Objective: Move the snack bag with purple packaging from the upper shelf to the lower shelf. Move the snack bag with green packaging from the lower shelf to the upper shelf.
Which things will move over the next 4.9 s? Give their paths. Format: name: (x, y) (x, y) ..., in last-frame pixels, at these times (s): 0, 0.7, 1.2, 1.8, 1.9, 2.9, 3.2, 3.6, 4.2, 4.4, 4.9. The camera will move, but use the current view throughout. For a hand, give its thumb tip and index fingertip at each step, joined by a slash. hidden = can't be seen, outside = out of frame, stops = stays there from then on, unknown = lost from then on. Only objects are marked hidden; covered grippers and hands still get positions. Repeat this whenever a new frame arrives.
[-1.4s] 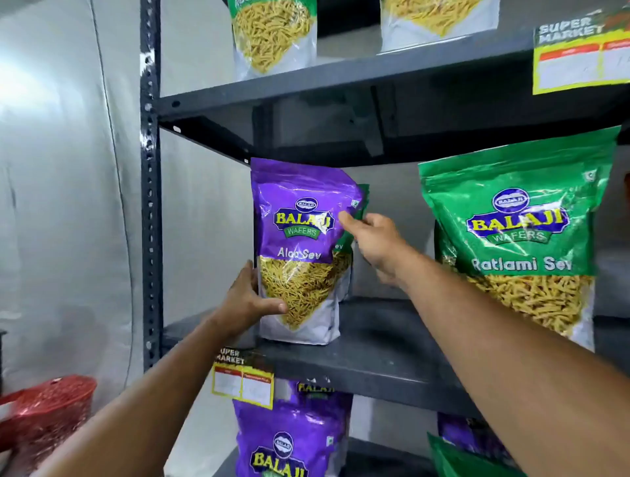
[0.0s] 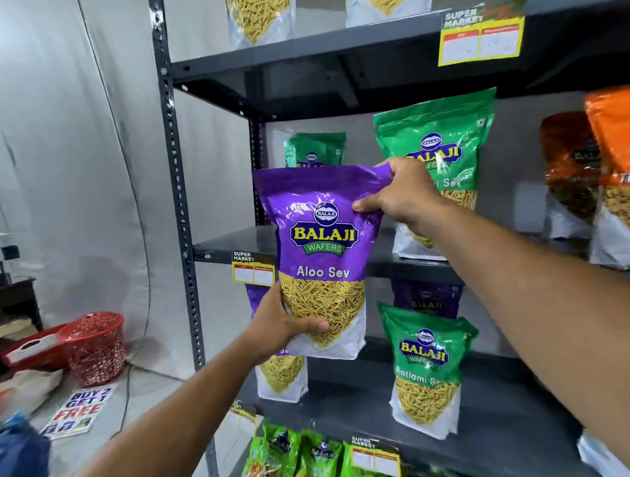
purple Balaji Aloo Sev snack bag: (323, 261) (347, 360) stops
green Balaji Ratlami Sev snack bag: (426, 369) (426, 369) (426, 369) (453, 382) (460, 378) (364, 246) (353, 176) (353, 191) (356, 185) (357, 185) (305, 184)
left hand: (330, 332)/(308, 291) (353, 409)/(329, 375) (384, 451)/(358, 402) (436, 424)/(416, 387) (443, 423)/(422, 387) (361, 326)/(329, 304) (339, 239)/(312, 236) (329, 239)/(313, 228) (321, 246)/(312, 223) (321, 243)/(316, 229) (275, 241)/(277, 226)
right hand: (349, 215)/(366, 188) (374, 317)/(377, 306) (410, 333)/(406, 299) (449, 321)/(444, 311) (456, 318)/(449, 307) (372, 194)/(361, 179) (352, 119)/(337, 101) (346, 138)/(336, 129) (356, 244)/(365, 225) (357, 247)/(360, 238) (310, 242)/(316, 232)

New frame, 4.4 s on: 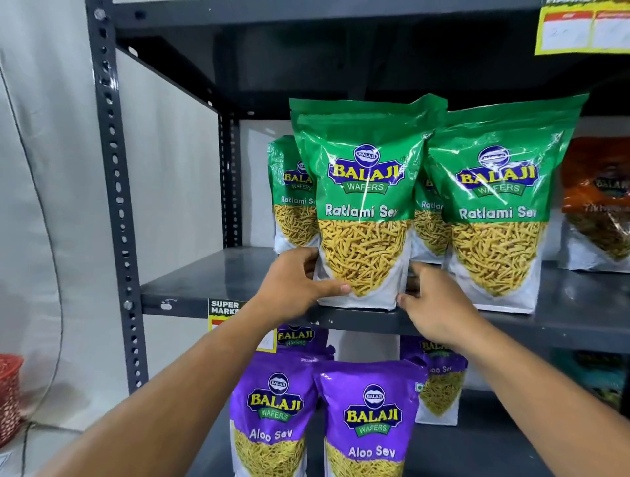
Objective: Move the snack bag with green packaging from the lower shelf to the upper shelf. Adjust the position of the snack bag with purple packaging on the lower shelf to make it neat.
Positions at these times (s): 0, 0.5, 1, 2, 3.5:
purple Balaji Aloo Sev snack bag: (370, 433) (370, 433) (370, 433) (361, 428) (460, 434)
green Balaji Ratlami Sev snack bag: (365, 205) (299, 201) (284, 198) (270, 207) (270, 207)
left hand: (350, 290)/(336, 268) (276, 285)/(278, 262) (269, 286)/(266, 258) outside outside
right hand: (396, 295)/(396, 280) (328, 286)/(333, 269) (318, 284)/(320, 263) outside/(409, 476) outside

